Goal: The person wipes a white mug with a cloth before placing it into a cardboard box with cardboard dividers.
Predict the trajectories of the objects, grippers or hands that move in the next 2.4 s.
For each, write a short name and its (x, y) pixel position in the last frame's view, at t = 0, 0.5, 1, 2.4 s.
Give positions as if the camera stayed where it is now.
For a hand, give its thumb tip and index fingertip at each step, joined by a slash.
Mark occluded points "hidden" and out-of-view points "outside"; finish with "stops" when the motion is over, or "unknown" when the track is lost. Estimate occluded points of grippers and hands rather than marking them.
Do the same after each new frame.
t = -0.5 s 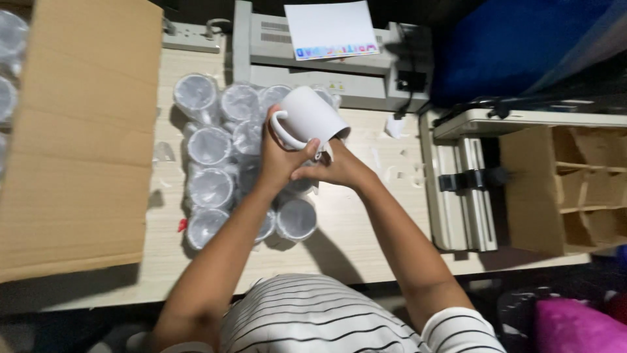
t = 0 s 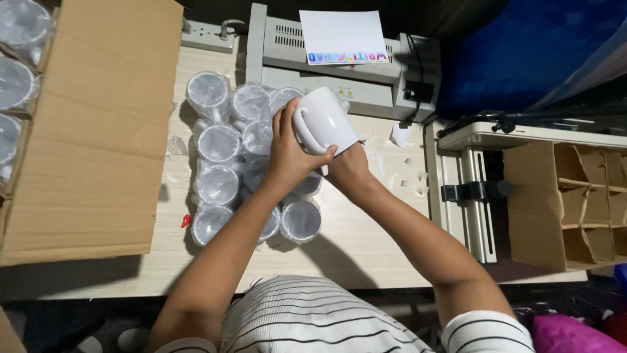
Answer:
striped wiping cloth: (334, 159) (340, 165) (345, 170) (356, 144)
left hand: (334, 151)/(294, 99) (335, 163)/(302, 104) (333, 153)/(298, 106) (324, 144)/(303, 112)
right hand: (318, 166)/(314, 138) (314, 173)/(307, 152) (342, 161)/(330, 138) (340, 183)/(355, 162)

